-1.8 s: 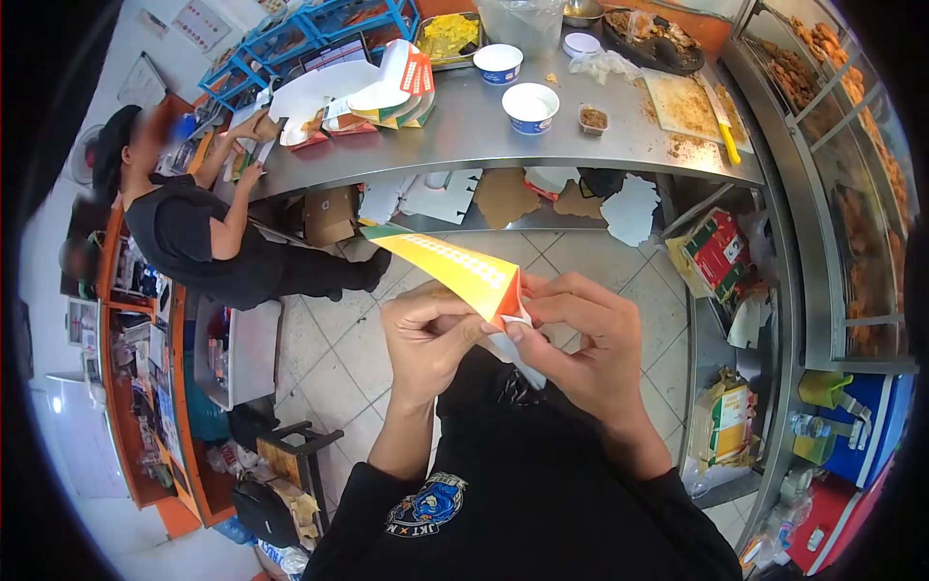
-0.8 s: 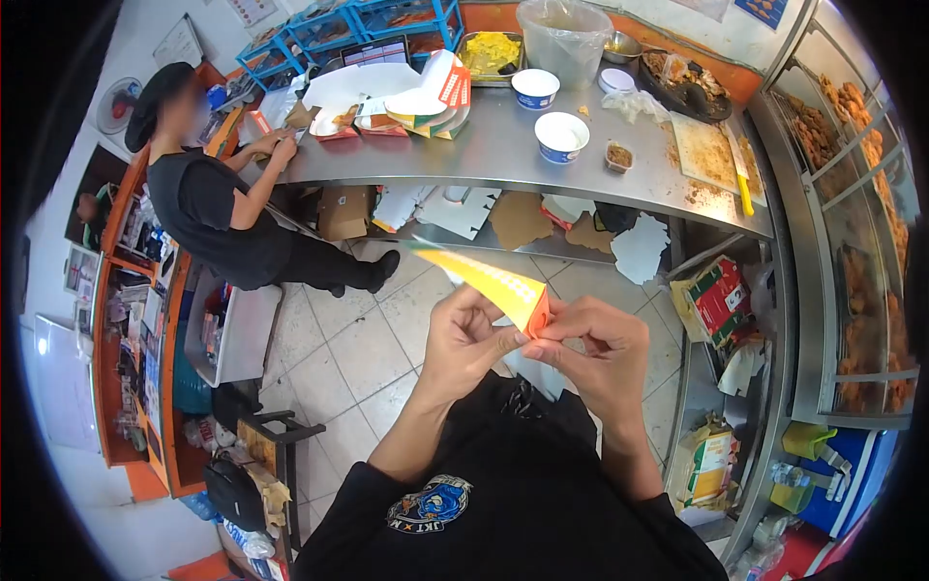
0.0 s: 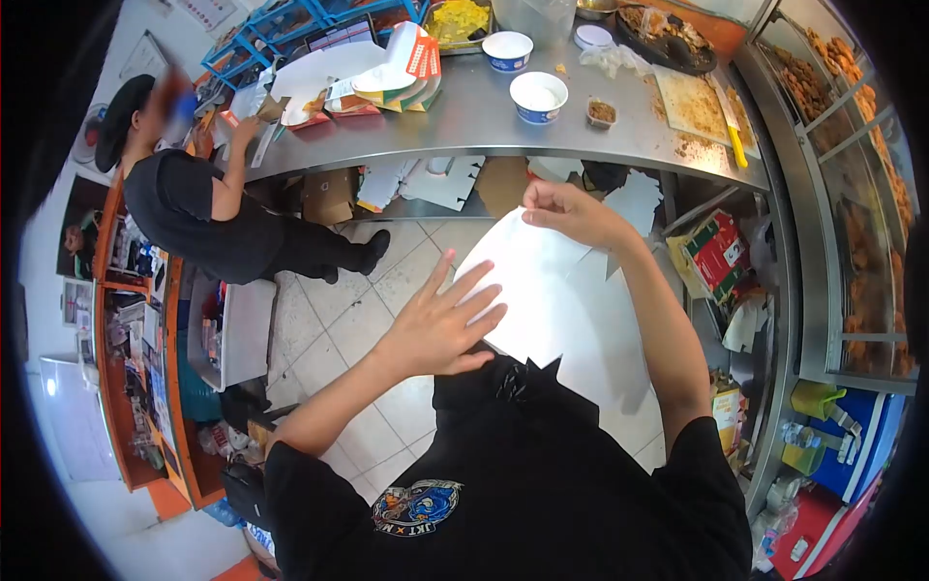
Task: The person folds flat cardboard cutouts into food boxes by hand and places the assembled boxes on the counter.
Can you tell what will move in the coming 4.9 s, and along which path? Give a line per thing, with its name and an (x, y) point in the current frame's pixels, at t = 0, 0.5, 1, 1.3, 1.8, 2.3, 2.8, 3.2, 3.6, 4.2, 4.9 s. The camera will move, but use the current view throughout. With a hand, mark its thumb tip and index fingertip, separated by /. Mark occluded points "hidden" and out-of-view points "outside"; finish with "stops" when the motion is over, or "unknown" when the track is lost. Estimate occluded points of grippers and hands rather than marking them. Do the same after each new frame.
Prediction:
printed cardboard food box (yellow, orange, green): (552, 298) (501, 323) (549, 327) (556, 334) (525, 308) (507, 307) (505, 310) (512, 306) (502, 301) (497, 260) (443, 362)
left hand: (478, 350)/(500, 315) (495, 378)/(485, 377) (544, 399)/(539, 391) (518, 380)/(508, 389) (518, 407)/(525, 393) (515, 407)/(520, 396) (519, 405)/(522, 395) (519, 399)/(524, 391) (519, 391)/(521, 384) (503, 296)/(497, 273) (516, 357)/(506, 324)
right hand: (526, 219)/(532, 220) (513, 370)/(526, 367) (558, 342)/(563, 345) (567, 369)/(571, 365) (540, 400)/(544, 389) (528, 400)/(532, 399) (528, 401)/(531, 397) (529, 401)/(534, 391) (512, 405)/(531, 395) (539, 359)/(529, 327) (558, 339)/(561, 319)

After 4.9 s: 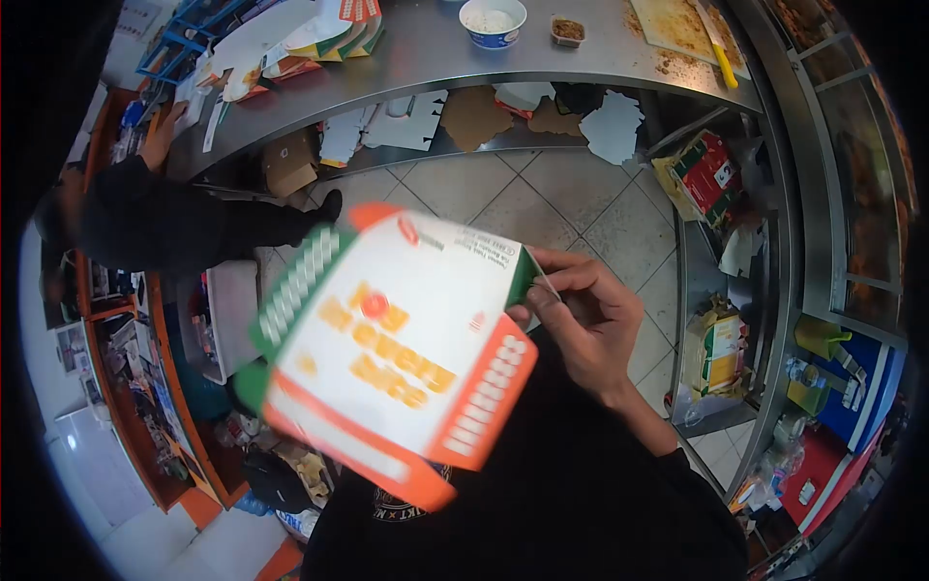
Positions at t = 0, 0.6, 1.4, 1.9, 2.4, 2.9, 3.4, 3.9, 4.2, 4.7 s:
printed cardboard food box (yellow, orange, green): (399, 349) (399, 352) (394, 365) (373, 372) (339, 379) (309, 437) (319, 446) (333, 446) (328, 452) (330, 455)
left hand: (487, 328)/(471, 289) (466, 357)/(453, 312) (437, 357)/(421, 310) (414, 329)/(407, 284) (390, 420)/(391, 408) (352, 462)/(340, 441) (346, 466)/(349, 454) (353, 465)/(357, 460) (348, 468)/(351, 462) (352, 474)/(355, 467)
right hand: (534, 307)/(535, 281) (529, 306)/(516, 289) (499, 324)/(501, 296) (456, 328)/(459, 314) (392, 308)/(391, 320) (310, 436)/(308, 423) (324, 449)/(331, 443) (357, 464)/(358, 453) (347, 472)/(349, 463) (348, 476)/(346, 469)

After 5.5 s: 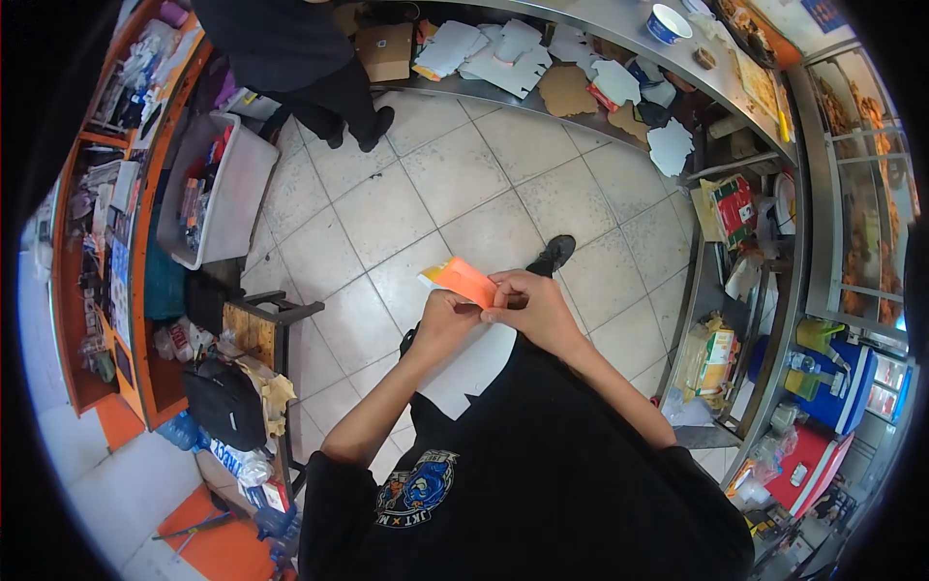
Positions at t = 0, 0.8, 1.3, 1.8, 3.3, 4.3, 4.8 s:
printed cardboard food box (yellow, orange, green): (464, 290) (447, 227) (502, 256) (578, 275) (535, 303) (553, 209) (565, 271)
left hand: (491, 312)/(494, 295) (463, 261)/(475, 236) (452, 220)/(426, 204) (529, 238)/(534, 205) (485, 176)/(494, 221) (511, 211)/(481, 181) (556, 255)/(560, 225)
right hand: (489, 313)/(502, 307) (472, 262)/(473, 217) (543, 216)/(535, 194) (631, 232)/(603, 239) (665, 218)/(584, 202) (553, 256)/(568, 184) (550, 321)/(619, 249)

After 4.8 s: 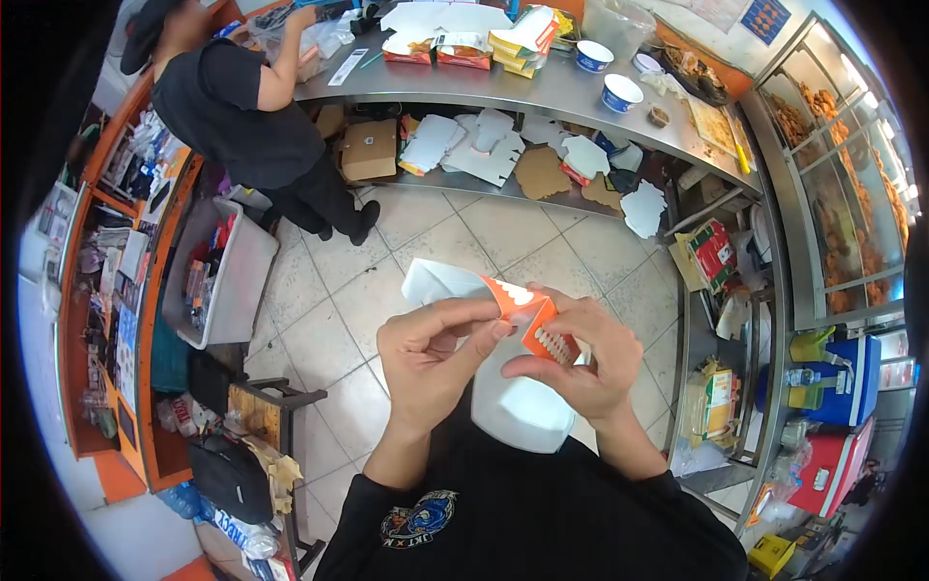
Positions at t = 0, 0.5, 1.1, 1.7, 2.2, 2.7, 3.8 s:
printed cardboard food box (yellow, orange, green): (508, 341) (498, 327) (482, 310) (489, 307) (581, 281) (747, 231) (854, 216)
left hand: (500, 330)/(500, 310) (529, 344)/(520, 316) (511, 335)/(496, 303) (520, 332)/(509, 302) (591, 297)/(585, 284) (750, 241)/(746, 233) (844, 215)/(839, 214)
right hand: (505, 379)/(546, 320) (536, 349)/(551, 321) (539, 330)/(532, 310) (526, 337)/(531, 311) (609, 302)/(606, 289) (752, 249)/(752, 246) (865, 224)/(870, 217)

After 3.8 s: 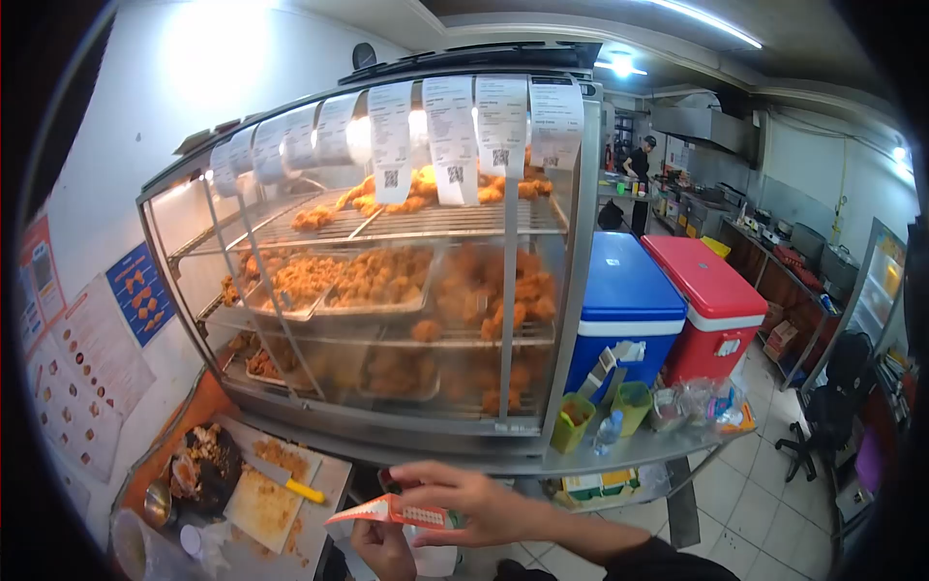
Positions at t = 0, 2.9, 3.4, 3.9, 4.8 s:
printed cardboard food box (yellow, orange, green): (399, 519) hidden hidden (435, 567) outside

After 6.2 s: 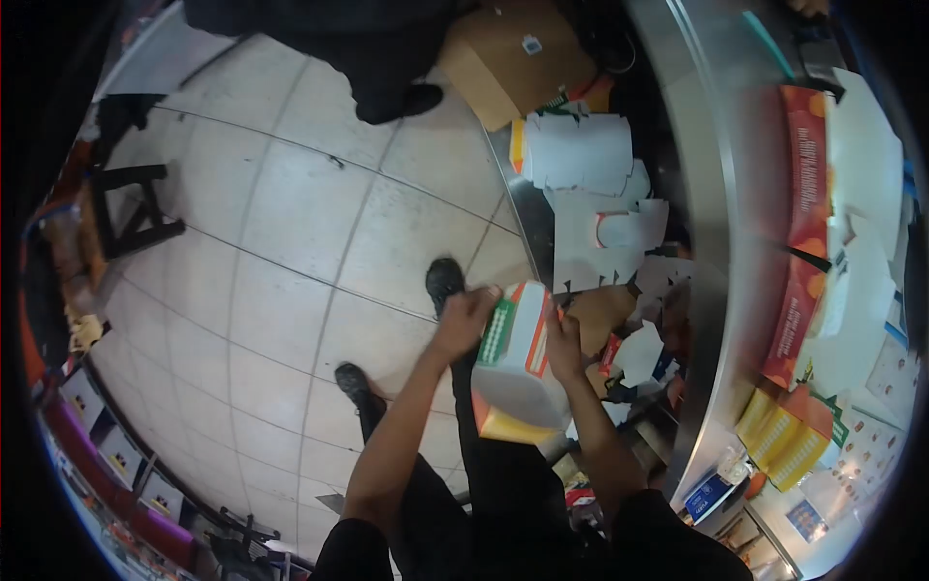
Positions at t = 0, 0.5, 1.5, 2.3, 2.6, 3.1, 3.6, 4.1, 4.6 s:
printed cardboard food box (yellow, orange, green): (518, 363) (534, 255) (632, 153) (632, 153) (632, 153) hidden hidden hidden hidden
flat cardboard box cutout: (573, 151) (573, 151) (566, 151) (492, 415) outside outside outside outside outside
left hand: (485, 292)/(491, 305) (337, 384)/(340, 383) (414, 386)/(417, 387) (450, 426)/(429, 391) outside outside outside outside outside
right hand: (550, 308)/(542, 326) (591, 265)/(585, 273) (538, 180)/(555, 160) (509, 440)/(499, 453) outside outside outside outside outside

